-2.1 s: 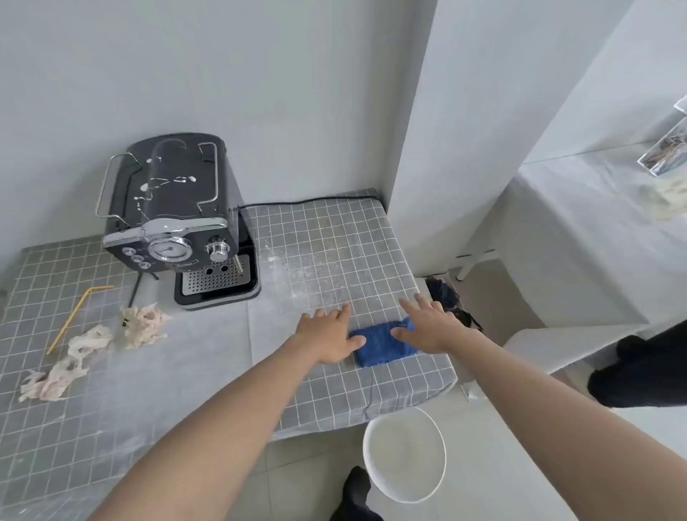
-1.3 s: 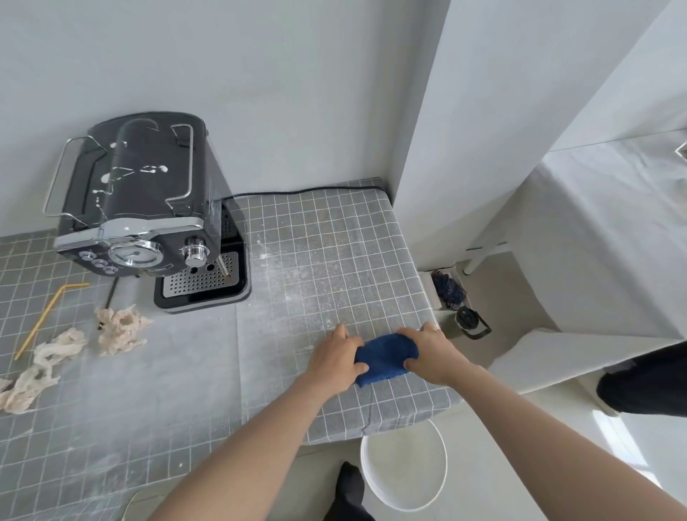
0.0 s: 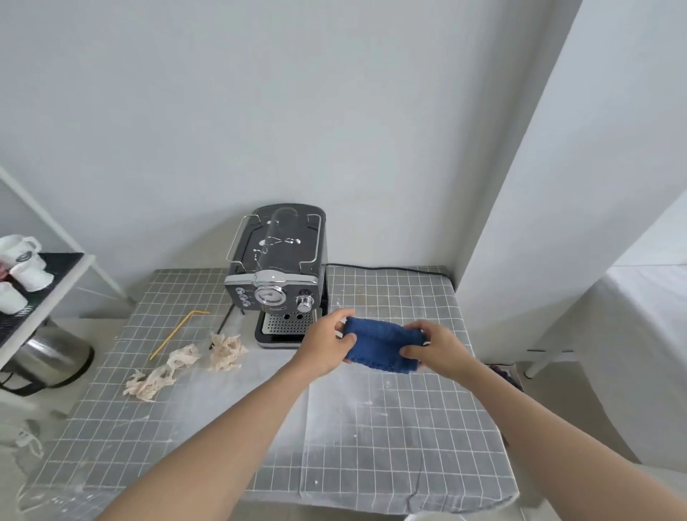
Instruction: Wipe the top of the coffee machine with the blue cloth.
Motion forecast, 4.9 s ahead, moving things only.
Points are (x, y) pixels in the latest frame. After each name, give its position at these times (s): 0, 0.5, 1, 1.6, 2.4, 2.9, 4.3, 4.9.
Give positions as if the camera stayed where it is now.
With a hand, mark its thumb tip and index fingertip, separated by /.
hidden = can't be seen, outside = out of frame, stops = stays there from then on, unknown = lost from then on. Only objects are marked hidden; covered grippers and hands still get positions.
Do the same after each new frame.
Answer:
blue cloth: (382, 345) (337, 276) (274, 232) (273, 238) (289, 233) (292, 232) (287, 245) (272, 240)
left hand: (351, 336)/(355, 313) (302, 266)/(310, 244) (245, 225)/(254, 210) (255, 239)/(269, 222) (281, 237)/(296, 232) (280, 240)/(297, 229) (268, 253)/(295, 243) (278, 259)/(298, 256)
right hand: (406, 354)/(405, 335) (366, 283)/(364, 267) (302, 238)/(303, 221) (301, 246)/(314, 225) (307, 255)/(324, 245) (307, 255)/(324, 247) (299, 257)/(323, 245) (306, 266)/(324, 249)

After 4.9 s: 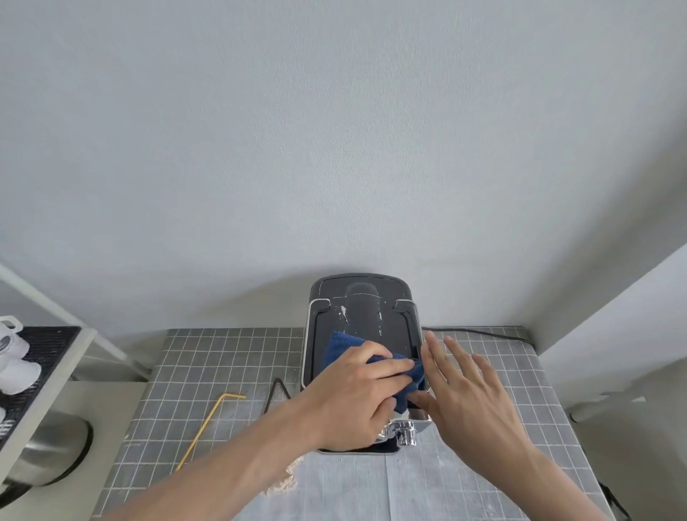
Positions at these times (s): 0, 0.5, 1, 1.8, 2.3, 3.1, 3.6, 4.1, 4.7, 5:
blue cloth: (376, 363) (389, 333) (402, 370) (387, 329) (393, 362) (400, 331) (411, 370) (408, 344) (404, 326) (405, 362)
left hand: (390, 397)/(411, 384) (369, 347)/(398, 338) (379, 379)/(408, 376) (362, 360)/(383, 338) (380, 381)/(392, 376) (385, 341)/(397, 325) (411, 373)/(420, 366) (405, 357)/(420, 351) (386, 342)/(412, 328) (393, 376)/(423, 380)

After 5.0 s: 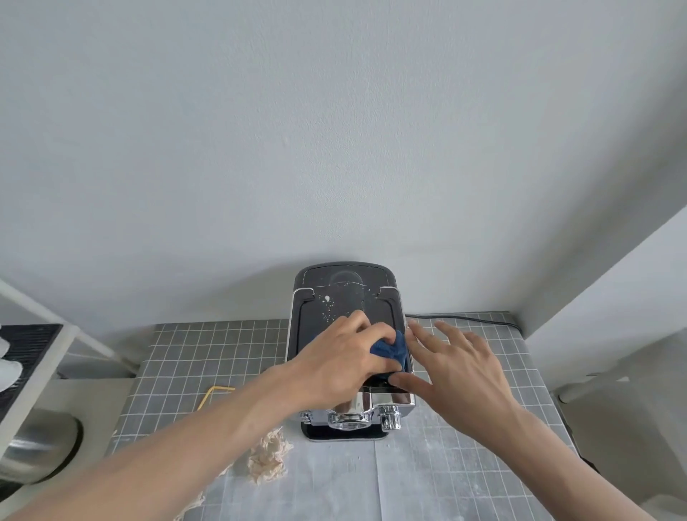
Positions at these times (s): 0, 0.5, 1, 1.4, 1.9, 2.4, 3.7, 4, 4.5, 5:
blue cloth: (388, 348) (386, 349) (343, 287) (337, 339) (332, 310) (333, 316) (365, 359) (367, 298) (380, 357) (370, 341)
left hand: (375, 362)/(405, 365) (375, 358)/(399, 357) (314, 314)/(339, 283) (325, 362)/(336, 344) (313, 328)/(324, 317) (317, 329)/(328, 321) (349, 362)/(366, 366) (354, 303)/(364, 301) (364, 355)/(383, 355) (357, 339)/(365, 347)
right hand: (394, 375)/(414, 345) (396, 378)/(406, 333) (392, 373)/(416, 345) (391, 375)/(416, 342) stops

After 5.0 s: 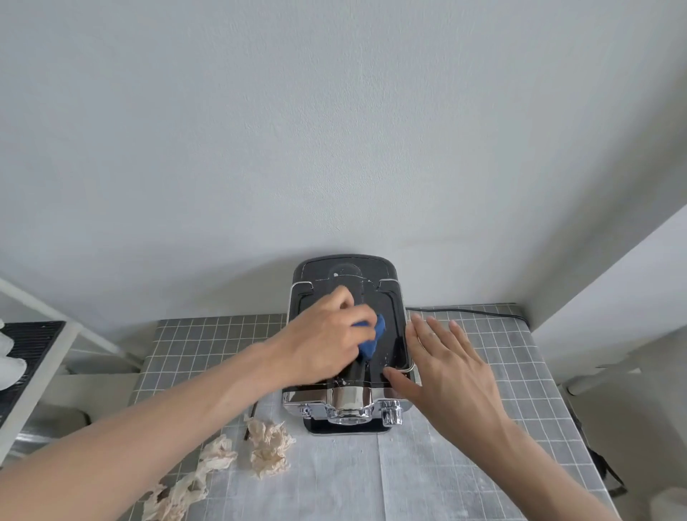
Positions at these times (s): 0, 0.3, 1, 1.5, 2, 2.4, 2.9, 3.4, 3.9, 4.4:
blue cloth: (369, 335) (362, 285) (371, 366) (383, 351) (385, 304) (388, 347) (386, 296) (387, 347) stops
left hand: (356, 334)/(364, 342) (338, 297)/(355, 289) (353, 368)/(370, 383) (353, 365)/(389, 356) (362, 316)/(387, 308) (369, 356)/(403, 357) (369, 311)/(393, 297) (360, 354)/(399, 360) (359, 354)/(394, 361) (359, 349)/(388, 365)

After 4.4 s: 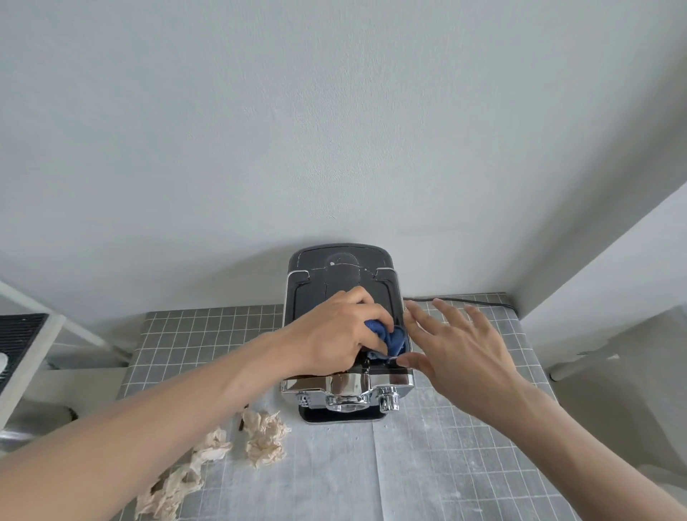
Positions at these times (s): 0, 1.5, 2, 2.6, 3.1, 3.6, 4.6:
blue cloth: (384, 337) (368, 361) (352, 333) (333, 379) (331, 313) (323, 337) (319, 340)
left hand: (358, 336)/(386, 352) (352, 370)/(378, 382) (327, 350)/(360, 349) (324, 386)/(327, 406) (312, 320)/(321, 336) (331, 350)/(331, 324) (324, 355)/(328, 333)
right hand: (404, 353)/(417, 324) (406, 355)/(416, 328) (406, 344)/(407, 312) (400, 323)/(409, 298) stops

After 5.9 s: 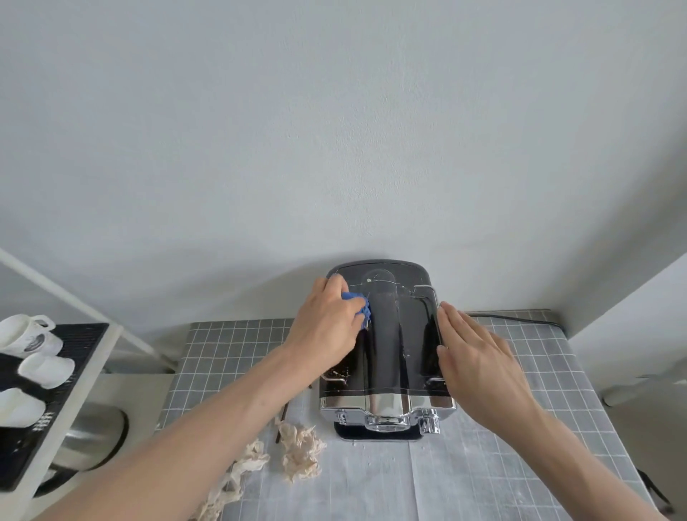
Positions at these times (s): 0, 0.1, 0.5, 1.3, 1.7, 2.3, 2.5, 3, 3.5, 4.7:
blue cloth: (361, 307) (362, 302) (378, 355) (402, 326) (411, 342) (391, 295) (410, 358) (395, 299) (381, 394) (367, 412)
left hand: (360, 311)/(358, 312) (359, 302)/(360, 300) (385, 366)/(387, 357) (403, 328)/(398, 325) (412, 351)/(401, 354) (384, 301)/(394, 299) (404, 376)/(412, 375) (397, 306)/(399, 286) (364, 393)/(390, 386) (352, 405)/(378, 395)

